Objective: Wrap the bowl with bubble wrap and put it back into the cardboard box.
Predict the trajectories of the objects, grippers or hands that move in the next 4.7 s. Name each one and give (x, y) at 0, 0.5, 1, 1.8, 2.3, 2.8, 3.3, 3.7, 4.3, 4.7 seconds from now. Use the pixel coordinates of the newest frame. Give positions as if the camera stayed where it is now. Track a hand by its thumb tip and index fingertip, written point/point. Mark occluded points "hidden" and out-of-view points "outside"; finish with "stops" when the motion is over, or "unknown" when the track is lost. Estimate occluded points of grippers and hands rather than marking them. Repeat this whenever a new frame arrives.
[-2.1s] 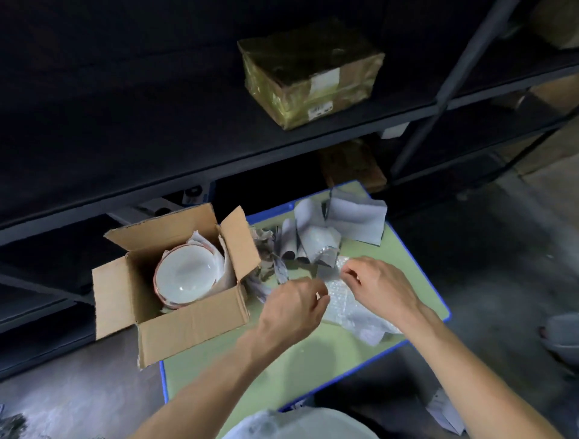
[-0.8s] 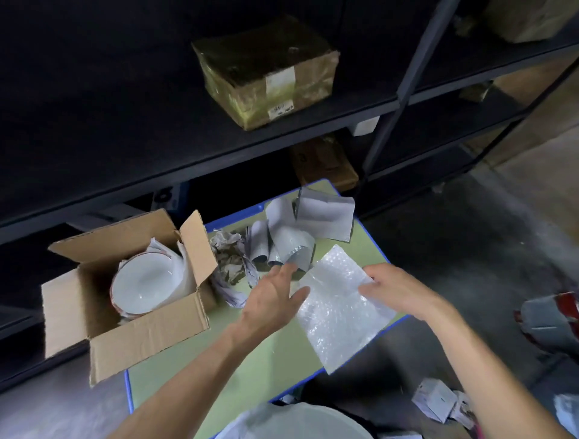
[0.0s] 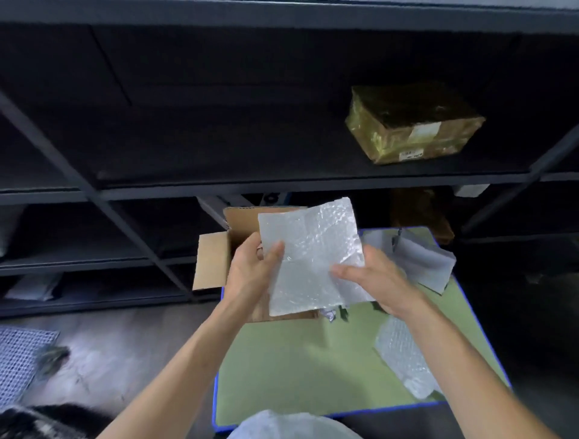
white bubble wrap sheet: (312, 258) (277, 251) (251, 241) (232, 241) (238, 238) (241, 244) (248, 239) (250, 238) stops
left hand: (282, 241)/(282, 242) (236, 259)/(234, 258) (236, 262)/(232, 246) (225, 263)/(229, 248) (226, 268)/(229, 260) (228, 252)/(228, 253) (230, 246)/(235, 251) (230, 247)/(233, 257) (233, 240)/(231, 252) (241, 240)/(236, 254)
right hand: (329, 267)/(330, 256) (299, 234)/(286, 242) (280, 221)/(247, 228) (243, 227)/(223, 237) (251, 221)/(242, 227) (261, 231)/(249, 231) (269, 223)/(261, 221) (271, 225)/(264, 226) (282, 228)/(278, 228) (284, 236)/(282, 238)

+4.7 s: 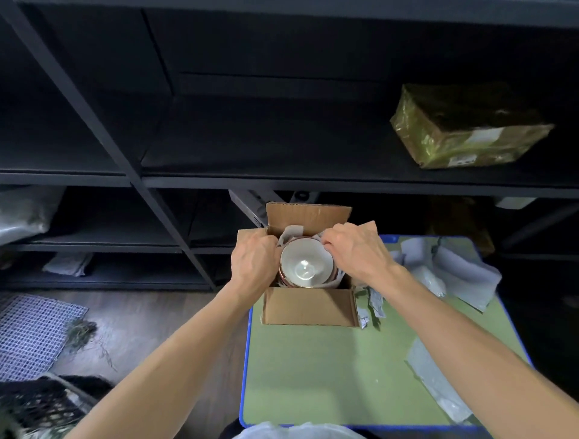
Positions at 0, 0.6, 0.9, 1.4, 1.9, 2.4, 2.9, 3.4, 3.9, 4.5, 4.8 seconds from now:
white bubble wrap sheet: (438, 382) (438, 382) (438, 382) (438, 382) (438, 382) (466, 363) (462, 363) (486, 355) (484, 345) (380, 252) (328, 246)
left hand: (281, 238)/(274, 252) (275, 237)/(276, 245) (272, 239)/(277, 246) (293, 238)/(294, 240) (421, 292)/(411, 298) (442, 351)/(433, 336) (443, 362)/(441, 341) (469, 340)/(449, 291) (452, 313)/(443, 304) (342, 241)/(341, 245) (295, 240)/(295, 247)
right hand: (326, 238)/(322, 240) (325, 250)/(317, 251) (326, 246)/(316, 247) (330, 249)/(324, 242) (435, 295)/(426, 273) (493, 381)/(495, 364) (492, 385)/(507, 350) (531, 365)/(543, 369) (500, 327)/(513, 335) (412, 255)/(406, 234) (366, 251)/(374, 221)

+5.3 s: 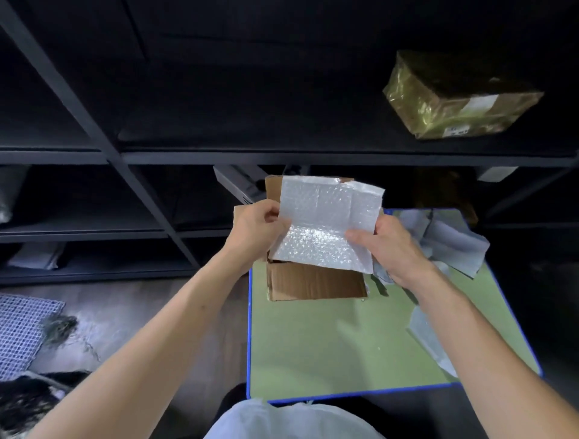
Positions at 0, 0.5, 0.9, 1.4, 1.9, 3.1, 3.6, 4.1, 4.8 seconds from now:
white bubble wrap sheet: (327, 224) (330, 212) (342, 210) (346, 202) (323, 232) (321, 233) (340, 202) (335, 200) (312, 222)
left hand: (285, 219)/(286, 220) (280, 218)/(275, 223) (278, 215)/(267, 207) (280, 237)/(285, 237) (282, 225)/(284, 226) (285, 212)/(285, 220) (272, 225)/(285, 214) (278, 226)/(276, 229) (271, 206)/(280, 209)
right hand: (345, 232)/(341, 228) (351, 207)/(346, 203) (364, 194)/(349, 192) (376, 187)/(346, 187) (350, 203)/(321, 222) (333, 182)/(327, 201) (352, 186)/(350, 185) (348, 181)/(348, 182) (325, 202)/(329, 203)

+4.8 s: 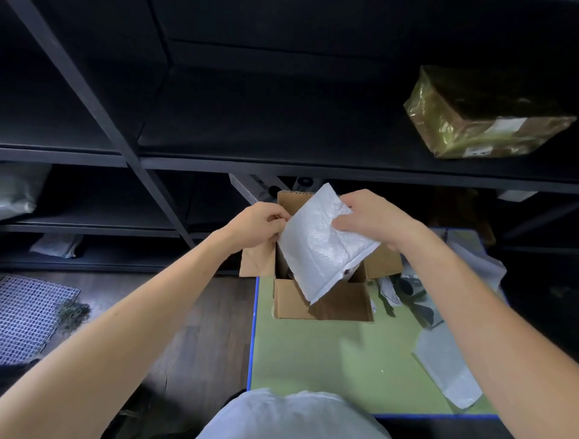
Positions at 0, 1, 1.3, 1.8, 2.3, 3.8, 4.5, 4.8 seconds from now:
white bubble wrap sheet: (323, 243) (296, 229) (292, 226) (290, 226) (301, 232) (289, 265) stops
left hand: (283, 221)/(291, 224) (277, 231)/(283, 207) (280, 252)/(287, 205) (291, 260)/(288, 210) (298, 273)/(295, 218) (285, 223)/(276, 233) (276, 230)/(275, 233) (277, 232)/(278, 230)
right hand: (337, 224)/(341, 224) (311, 210)/(315, 207) (312, 206)/(313, 206) (305, 207)/(305, 208) (322, 217)/(320, 216) (314, 269)/(308, 272) (325, 272)/(320, 286) (328, 270)/(310, 269)

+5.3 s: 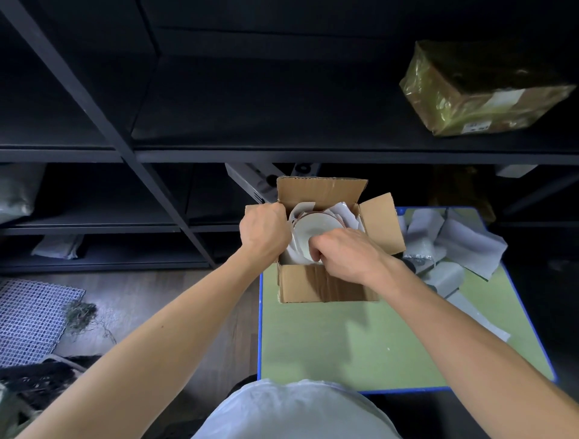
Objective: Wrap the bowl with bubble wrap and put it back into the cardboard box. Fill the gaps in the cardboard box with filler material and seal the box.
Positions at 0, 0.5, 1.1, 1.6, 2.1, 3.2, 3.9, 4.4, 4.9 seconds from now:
white bubble wrap sheet: (293, 252) (291, 251) (292, 251) (301, 259) (301, 258) (285, 237) stops
curled grey bubble wrap piece: (422, 237) (422, 237) (422, 237) (422, 237) (422, 237) (422, 237) (433, 232) (451, 226) (453, 234)
left hand: (277, 217)/(277, 222) (277, 218)/(274, 222) (283, 209)/(280, 222) (294, 250)/(294, 250) (300, 251)/(300, 254) (436, 295)/(432, 292) (432, 248)/(418, 223) (444, 247)/(446, 226) (452, 233)/(450, 242)
right hand: (332, 250)/(314, 253) (326, 255)/(320, 260) (335, 252)/(319, 256) (326, 256)/(319, 261) (329, 257)/(324, 264) (451, 307)/(442, 296) (457, 268)/(451, 251) (448, 232)/(446, 235) (455, 235)/(456, 230)

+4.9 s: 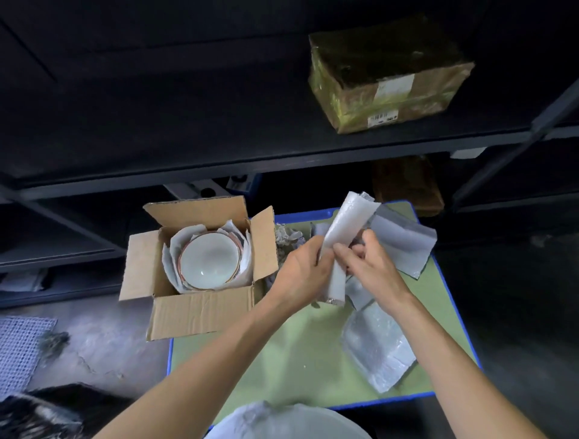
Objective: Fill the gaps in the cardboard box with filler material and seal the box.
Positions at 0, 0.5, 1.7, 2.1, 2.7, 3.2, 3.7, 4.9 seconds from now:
curled grey bubble wrap piece: (344, 243) (297, 262) (260, 274) (264, 269) (255, 248) (232, 227) (232, 230) (231, 237)
left hand: (329, 245)/(330, 254) (280, 254)/(290, 257) (213, 259)/(231, 246) (234, 245)/(250, 234) (228, 243)/(238, 241) (217, 248)/(228, 248) (226, 247)/(234, 239) (233, 249)/(235, 259)
right hand: (334, 247)/(341, 239) (290, 253)/(277, 244) (257, 283)/(257, 259) (268, 274)/(270, 250) (258, 250)/(258, 228) (238, 227)/(235, 221) (238, 229)/(236, 227) (276, 240)/(265, 240)

